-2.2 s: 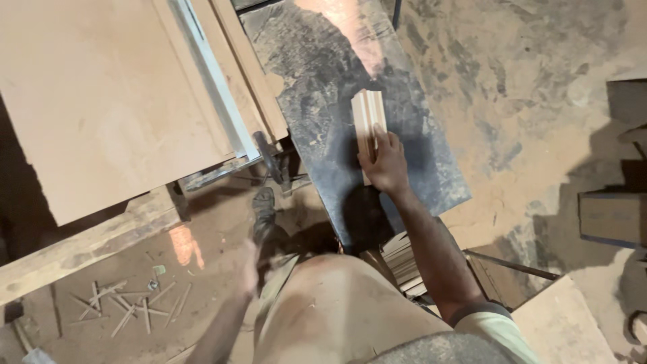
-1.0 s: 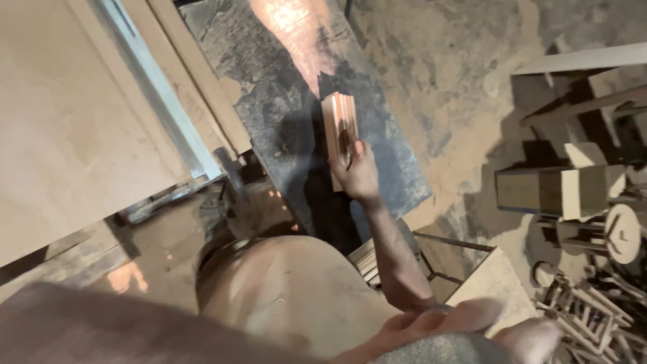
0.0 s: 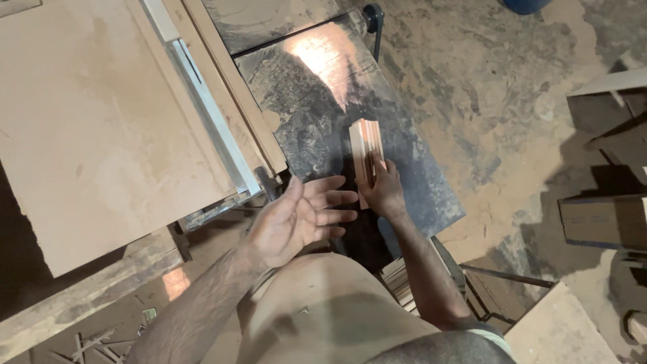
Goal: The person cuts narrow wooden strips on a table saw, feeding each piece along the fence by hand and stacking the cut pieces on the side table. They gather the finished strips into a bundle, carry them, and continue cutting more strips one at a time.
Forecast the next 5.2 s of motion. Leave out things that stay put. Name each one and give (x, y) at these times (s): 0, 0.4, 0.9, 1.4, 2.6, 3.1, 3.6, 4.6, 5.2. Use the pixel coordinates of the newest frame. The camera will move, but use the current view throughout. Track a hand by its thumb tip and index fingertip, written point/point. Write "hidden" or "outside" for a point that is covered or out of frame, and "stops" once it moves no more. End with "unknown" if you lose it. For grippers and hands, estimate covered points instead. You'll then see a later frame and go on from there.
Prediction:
small bundle of wooden strips: (367, 160) (364, 161) (348, 185) (326, 177) (354, 163) (347, 156) (356, 173) (350, 171) (343, 173)
narrow wooden strip: hidden hidden hidden hidden (228, 143) (207, 109) (155, 8) hidden hidden
narrow wooden strip: hidden hidden hidden hidden hidden hidden hidden (244, 156) (227, 137)
left hand: (295, 175)/(343, 179) (319, 270)/(324, 251) (347, 197)/(338, 191) (324, 188)/(315, 186) (244, 169)/(228, 141) (224, 142)/(209, 107) (164, 26)/(156, 3) (248, 166)/(242, 144) (234, 148)/(222, 129)
right hand: (359, 181)/(376, 152) (358, 183)/(374, 154) (348, 215)/(364, 178) (333, 196)/(330, 171) (361, 200)/(373, 178) (357, 187)/(358, 169) (364, 200)/(370, 180) (361, 198)/(366, 180) (358, 203)/(362, 184)

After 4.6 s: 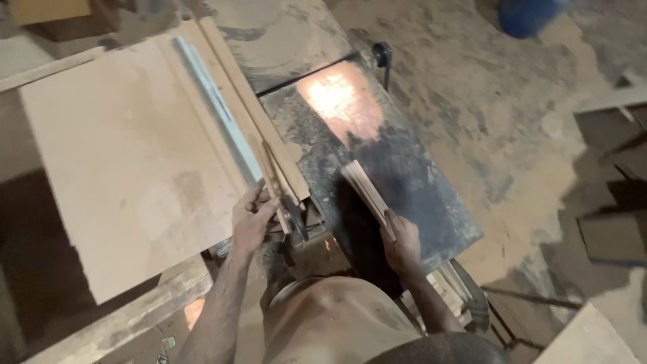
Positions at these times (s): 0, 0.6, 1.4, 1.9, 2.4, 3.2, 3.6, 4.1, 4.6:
small bundle of wooden strips: (370, 200) (364, 203) (373, 215) (353, 184) (367, 192) (366, 202) (375, 213) (368, 186) (352, 182)
narrow wooden strip: (273, 192) (254, 173) (199, 72) (181, 39) (181, 39) (181, 39) hidden hidden hidden
narrow wooden strip: hidden hidden hidden hidden (248, 186) (240, 154) (208, 95) (186, 50) (186, 50)
left hand: (276, 201)/(269, 179) (260, 182)/(248, 165) (202, 73)/(195, 63) (318, 185)/(317, 166) (251, 196)/(234, 176) (246, 157)/(233, 140) (213, 97)/(204, 84) (268, 116)/(266, 103) (299, 194)/(300, 171)
right hand: (382, 226)/(386, 209) (379, 231)/(383, 213) (384, 243)/(388, 224) (358, 211)/(356, 198) (374, 223)/(379, 204) (375, 226)/(380, 214) (380, 238)/(388, 223) (377, 204)/(371, 194) (362, 212)/(360, 201)

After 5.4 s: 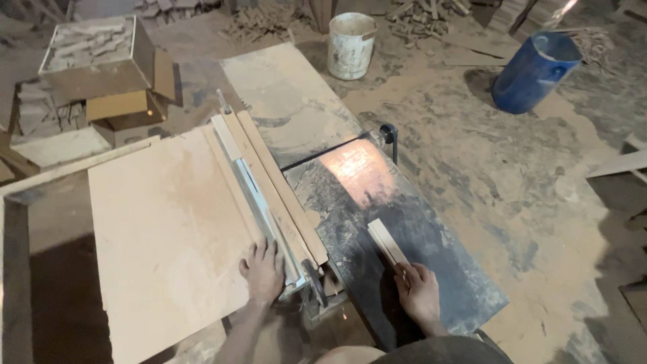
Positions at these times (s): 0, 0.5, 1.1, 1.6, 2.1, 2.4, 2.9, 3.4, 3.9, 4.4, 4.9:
small bundle of wooden strips: (390, 250) (393, 253) (396, 257) (403, 262) (376, 250) (337, 255) (375, 270) (375, 270) (378, 274) (385, 281) (381, 260)
narrow wooden strip: (278, 258) (277, 240) (268, 231) (243, 178) (231, 150) (231, 150) (231, 150) (231, 150) hidden hidden hidden
narrow wooden strip: hidden hidden hidden hidden hidden hidden (271, 274) (271, 256) (277, 247) (245, 193) (231, 151)
left hand: (279, 255)/(272, 240) (283, 248)/(274, 240) (276, 238)/(269, 226) (244, 178)/(240, 170) (296, 212)/(298, 198) (336, 269)/(329, 245) (262, 269)/(270, 260) (271, 264)/(266, 258) (277, 254)/(268, 238) (247, 197)/(240, 185) (253, 175)/(253, 173)
right hand: (398, 275)/(402, 263) (400, 278)/(405, 265) (403, 284)/(408, 270) (408, 290)/(413, 273) (384, 276)/(376, 268) (357, 287)/(351, 277) (390, 295)/(392, 282) (388, 297)/(391, 284) (392, 301)/(393, 287) (396, 308)/(399, 291) (385, 287)/(378, 280)

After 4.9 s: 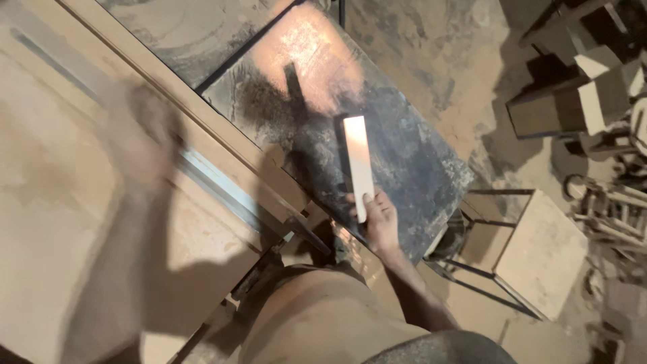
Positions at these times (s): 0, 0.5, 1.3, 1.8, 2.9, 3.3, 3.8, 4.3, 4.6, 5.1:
small bundle of wooden strips: (359, 168) (303, 233) (229, 188) (114, 103) hidden hidden hidden hidden hidden hidden
left hand: (159, 111)/(155, 104) (307, 245)/(312, 226) (240, 189)/(225, 179) (133, 104)/(123, 100) (424, 291)/(423, 278) (436, 241)/(434, 237) (432, 232)/(416, 221) (428, 232)/(420, 220) (410, 226)/(403, 205) (403, 214)/(402, 193)
right hand: (370, 196)/(359, 189) (348, 250)/(345, 245) (360, 235)/(360, 219) (361, 240)/(363, 220) (414, 265)/(414, 259) (432, 239)/(441, 240) (428, 223)/(444, 237) (421, 227)/(439, 234) (421, 233)/(436, 235) (413, 230)/(422, 227)

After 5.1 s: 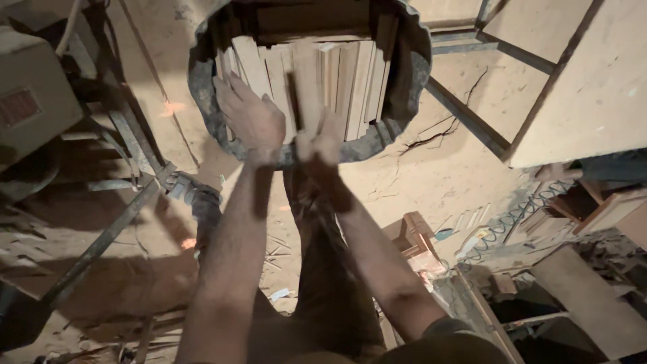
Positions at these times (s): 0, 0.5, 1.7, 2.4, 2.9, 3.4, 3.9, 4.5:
large bundle of wooden strips: (263, 91) (270, 84) (277, 87) (269, 86) (267, 87) (300, 181) outside outside
left hand: (266, 81)/(214, 45) (278, 65)/(215, 60) (291, 51)/(243, 43) (272, 50)/(261, 70) (272, 63)/(274, 71) (303, 223)/(285, 163) outside outside
right hand: (299, 113)/(322, 79) (261, 98)/(309, 61) (269, 108)/(291, 103) (262, 114)/(257, 120) (260, 102)/(247, 103) (301, 230)/(292, 185) outside outside

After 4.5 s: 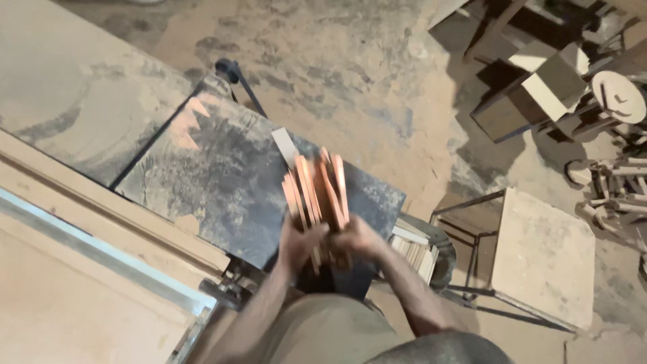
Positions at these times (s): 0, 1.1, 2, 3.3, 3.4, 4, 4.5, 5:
large bundle of wooden strips: (316, 200) (328, 232) (302, 237) (303, 243) (301, 243) (293, 246) (291, 245) (287, 249)
handful of wooden strips: hidden hidden (335, 224) (359, 209) (350, 223) (355, 230) (340, 239) (323, 237)
left hand: (324, 224)/(321, 205) (327, 272)/(294, 216) (300, 235)/(276, 224) (302, 239)/(277, 222) (302, 238)/(278, 222) (295, 243)/(270, 227) (292, 242)/(267, 227) (287, 247)/(260, 230)
right hand: (330, 239)/(323, 228) (333, 266)/(329, 222) (335, 221)/(340, 218) (356, 224)/(374, 191) (342, 234)/(356, 208) (349, 225)/(344, 216) (338, 221)/(328, 223) (327, 236)/(328, 218)

